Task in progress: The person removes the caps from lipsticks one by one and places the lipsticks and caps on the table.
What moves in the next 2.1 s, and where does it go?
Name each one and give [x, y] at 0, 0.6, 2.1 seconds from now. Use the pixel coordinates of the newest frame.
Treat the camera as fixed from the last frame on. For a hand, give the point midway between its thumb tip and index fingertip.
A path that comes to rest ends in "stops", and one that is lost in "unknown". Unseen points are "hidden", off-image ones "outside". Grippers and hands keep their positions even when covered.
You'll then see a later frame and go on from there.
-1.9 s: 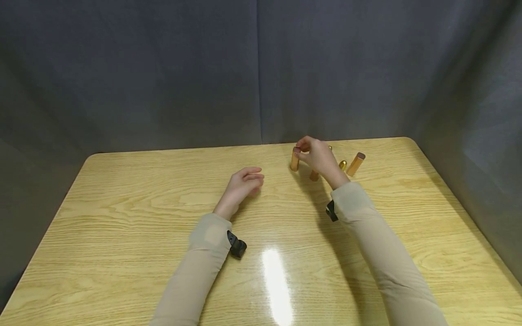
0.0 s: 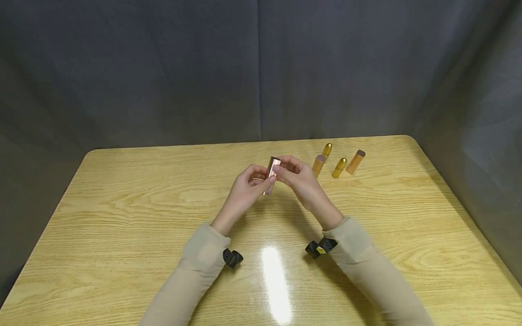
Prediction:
rose-gold lipstick body: [268, 186] [263, 192] [241, 193]
left hand: [273, 174] [269, 177] [247, 183]

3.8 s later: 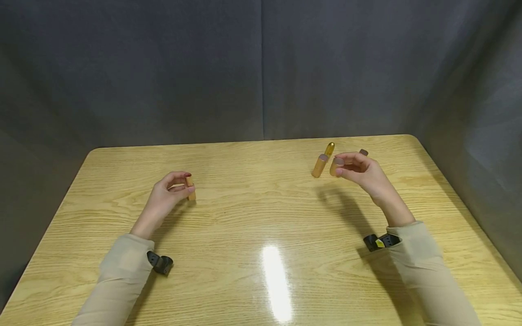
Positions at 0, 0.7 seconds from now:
rose-gold lipstick cap: [336, 168] [367, 163]
right hand: [332, 164] [364, 159]

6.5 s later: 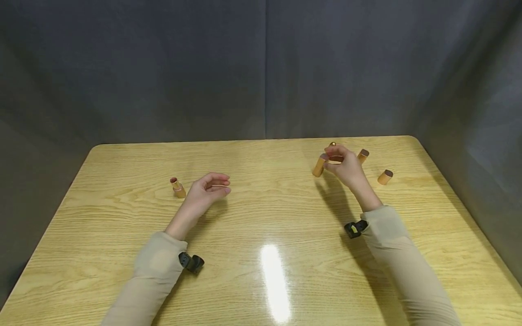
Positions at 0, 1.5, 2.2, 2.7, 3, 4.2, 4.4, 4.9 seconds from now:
rose-gold lipstick body: [317, 171] [307, 174] [284, 182] [273, 187] [272, 187] [269, 195] stops
rose-gold lipstick cap: [322, 160] [314, 163] [291, 169] [280, 175] stops
left hand: [232, 182] [253, 177] [266, 179] [276, 184] stops
right hand: [323, 158] [314, 159] [292, 164] [281, 170] [280, 171] stops

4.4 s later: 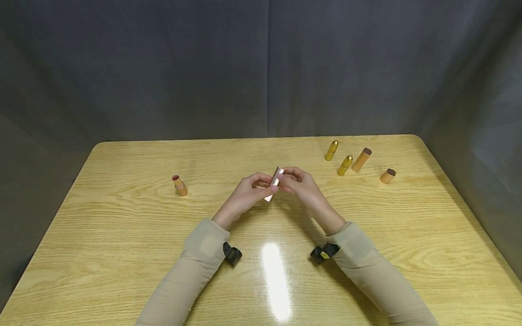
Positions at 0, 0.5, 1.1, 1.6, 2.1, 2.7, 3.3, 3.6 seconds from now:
rose-gold lipstick body: [270, 193] [271, 193] [269, 192] [269, 195] [265, 189] [241, 176] [206, 173] [184, 173]
rose-gold lipstick cap: [277, 176] [279, 175] [279, 174] [281, 173] [286, 168] [294, 164] [312, 161] [324, 161]
left hand: [276, 183] [277, 183] [276, 180] [276, 183] [270, 183] [245, 169] [213, 165] [192, 166]
right hand: [279, 173] [280, 172] [281, 171] [284, 169] [288, 164] [296, 160] [310, 159] [322, 157]

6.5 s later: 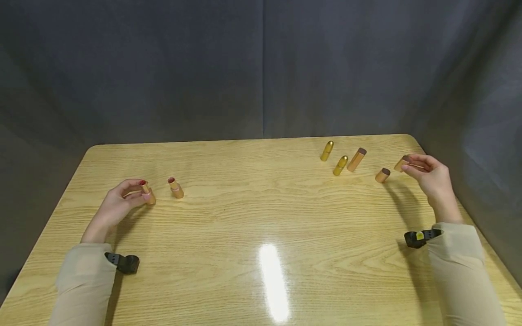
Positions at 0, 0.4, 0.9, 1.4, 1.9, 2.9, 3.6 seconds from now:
rose-gold lipstick cap: [401, 164] [405, 170] [406, 176] [403, 180] stops
left hand: [157, 187] [157, 188] [158, 188] [158, 189] [157, 189] [158, 186] [135, 166]
right hand: [398, 161] [400, 167] [399, 173] [395, 176] unknown

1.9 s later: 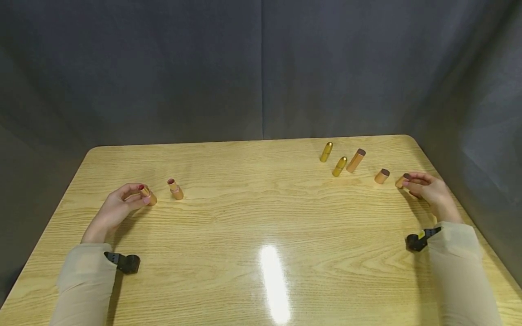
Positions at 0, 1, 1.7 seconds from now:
left hand: [158, 191] [158, 188] [135, 168]

